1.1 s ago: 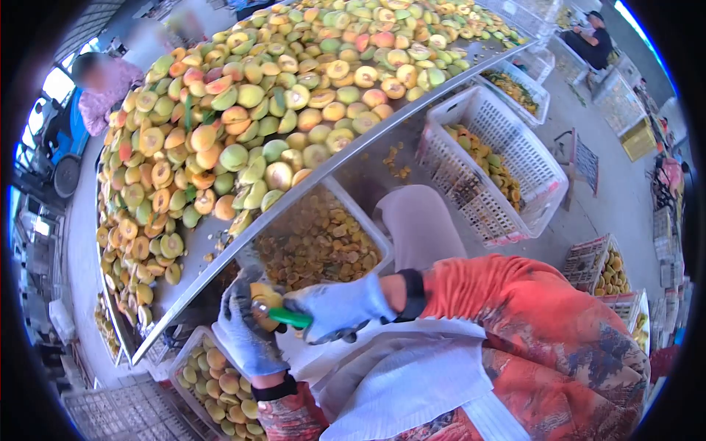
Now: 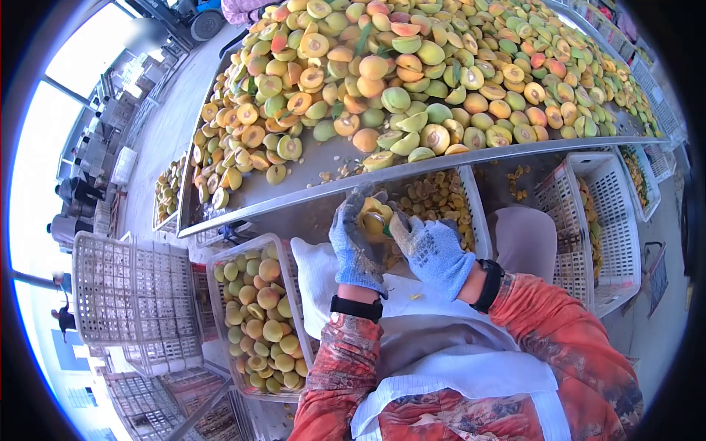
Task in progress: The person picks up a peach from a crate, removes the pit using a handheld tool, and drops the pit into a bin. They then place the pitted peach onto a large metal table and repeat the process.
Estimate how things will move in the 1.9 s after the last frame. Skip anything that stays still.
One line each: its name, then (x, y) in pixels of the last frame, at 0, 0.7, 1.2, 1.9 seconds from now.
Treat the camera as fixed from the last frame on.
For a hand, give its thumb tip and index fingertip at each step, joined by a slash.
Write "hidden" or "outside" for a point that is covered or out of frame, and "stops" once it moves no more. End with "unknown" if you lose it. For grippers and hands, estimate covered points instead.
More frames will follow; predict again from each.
yellow peach half: (374, 219) (267, 276) hidden hidden
green-handled pitting tool: (389, 230) (432, 223) (408, 242) (444, 223)
left hand: (357, 197)/(366, 188) (251, 266)/(253, 256) (281, 386)/(264, 382) (329, 169)/(324, 158)
right hand: (408, 243)/(396, 220) (428, 233)/(425, 218) (407, 254)/(402, 240) (439, 238)/(442, 215)

